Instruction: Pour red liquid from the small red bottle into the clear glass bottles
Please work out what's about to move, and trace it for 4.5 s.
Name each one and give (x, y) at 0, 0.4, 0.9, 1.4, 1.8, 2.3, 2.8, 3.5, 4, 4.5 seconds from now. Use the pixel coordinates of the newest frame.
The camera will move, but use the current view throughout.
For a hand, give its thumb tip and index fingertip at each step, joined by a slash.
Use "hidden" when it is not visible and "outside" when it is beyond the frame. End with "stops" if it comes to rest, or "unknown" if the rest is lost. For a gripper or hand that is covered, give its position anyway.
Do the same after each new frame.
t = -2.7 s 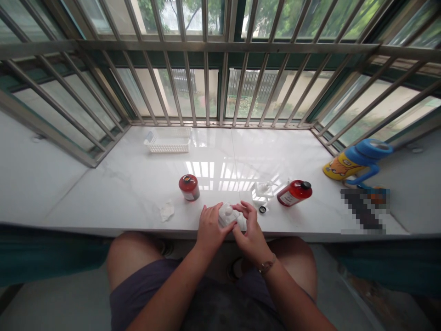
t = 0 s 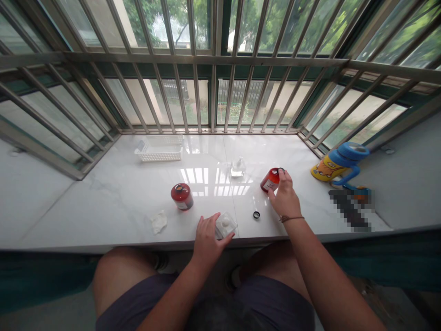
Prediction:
clear square glass bottle: (225, 226) (225, 225) (227, 221) (255, 198) (240, 182) (237, 184) stops
small red labeled bottle: (182, 197) (182, 197) (182, 197) (182, 197) (182, 197) (182, 197) (188, 205) (217, 253) stops
small red labeled bottle: (271, 180) (263, 164) stops
black bottle cap: (256, 215) (256, 215) (257, 215) (272, 237) (263, 252) (240, 248) (232, 252) (223, 248) (229, 248) (225, 249)
left hand: (229, 232)/(221, 216) (229, 233)/(221, 215) (232, 230)/(224, 211) (260, 209)/(251, 192) (245, 191)/(234, 174) (194, 203)/(168, 190) (199, 210)/(185, 196) (224, 264)/(217, 235) stops
right hand: (271, 189)/(281, 170) (262, 173)/(270, 154) (254, 217)/(254, 213) (269, 239)/(267, 231) (260, 253)/(259, 247) (238, 250)/(238, 245) (233, 256)/(229, 247) (229, 253)/(225, 246) (234, 254)/(231, 246) (229, 255)/(228, 247)

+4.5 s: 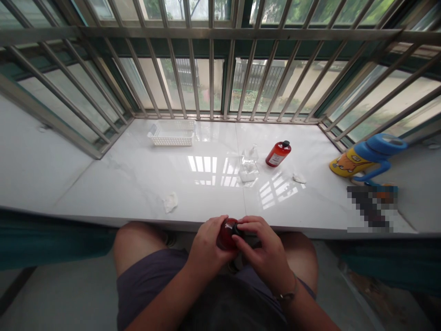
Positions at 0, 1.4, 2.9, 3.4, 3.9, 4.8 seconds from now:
small red labeled bottle: (228, 234) (229, 234) (238, 231) (278, 184) (282, 177) (282, 177)
black bottle cap: (236, 230) (237, 228) (247, 228) (287, 178) (291, 167) (291, 167)
crumpled white tissue: (170, 202) (170, 202) (170, 202) (170, 202) (174, 198) (192, 186)
left hand: (233, 246)/(229, 218) (235, 244)/(229, 217) (247, 247)/(239, 214) (202, 211)/(202, 203) (169, 209)/(177, 200) (187, 192)/(196, 189)
right hand: (238, 237)/(238, 229) (241, 239)/(248, 219) (246, 231)/(254, 218) (282, 180)/(300, 173) (295, 177)/(308, 172) (293, 200)/(296, 198)

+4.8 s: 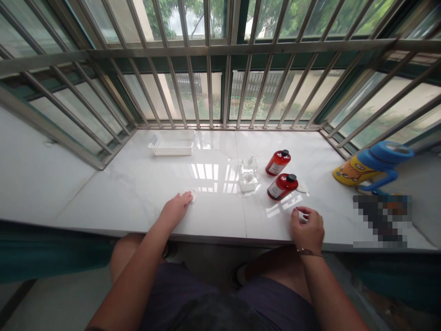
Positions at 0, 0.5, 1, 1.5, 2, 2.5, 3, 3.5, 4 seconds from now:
crumpled white tissue: (191, 197) (200, 199) (212, 196) (222, 193) (226, 210) (209, 217) (210, 213) (215, 203) (238, 200)
left hand: (185, 203)/(195, 199) (193, 204)/(204, 200) (208, 202)/(217, 198) (216, 198)/(226, 198) (218, 213)/(229, 216) (199, 220)/(208, 217) (205, 214)/(211, 212) (211, 207)/(218, 205) (232, 204)/(239, 206)

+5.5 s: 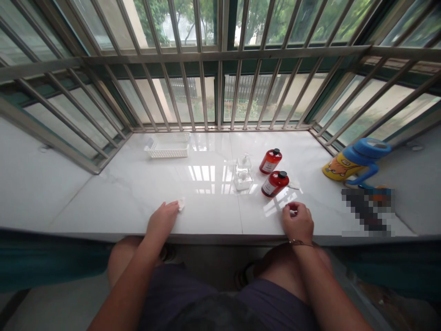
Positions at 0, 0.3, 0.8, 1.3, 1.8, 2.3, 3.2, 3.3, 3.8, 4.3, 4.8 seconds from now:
clear square glass bottle: (243, 166) (243, 166) (243, 166) (243, 166) (243, 166) (240, 162) (190, 198) stops
small red labeled bottle: (270, 162) (270, 162) (270, 162) (270, 162) (270, 162) (270, 162) (270, 162) (269, 161) (264, 155) (210, 187) (209, 190)
crumpled white tissue: (181, 204) (160, 205) stops
left hand: (175, 210)/(183, 209) (156, 209)/(159, 207) (136, 244)/(138, 238) (135, 245)/(129, 240) (134, 250)/(135, 242) (134, 233)/(128, 241) stops
right hand: (287, 207)/(290, 207) (287, 205)/(291, 205) (284, 204)/(291, 206) (282, 204)/(286, 206) (250, 182)/(249, 178) (236, 153)/(237, 153) (216, 156)/(218, 154) (243, 143)/(247, 143) (263, 138)/(267, 146) (216, 180)/(210, 181) (236, 173)/(237, 171)

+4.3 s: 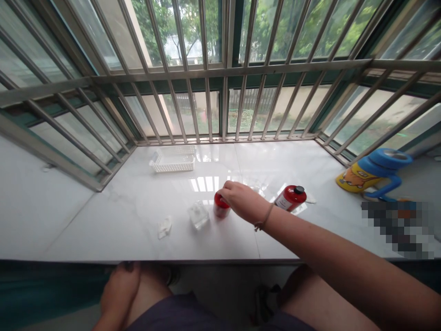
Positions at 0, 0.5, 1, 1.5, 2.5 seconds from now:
clear square glass bottle: (254, 197) (254, 197) (255, 175) (250, 177) (250, 177)
small red labeled bottle: (290, 199) (290, 199) (290, 199) (290, 199) (266, 179)
left hand: (138, 255)/(130, 264) (139, 256)/(131, 264) (138, 257)/(131, 264) (139, 255)/(130, 263) (136, 264)/(131, 268)
right hand: (229, 198)/(222, 199) (248, 188)/(249, 186) (255, 170)/(254, 168) (268, 176)/(274, 174) (277, 167)/(281, 167)

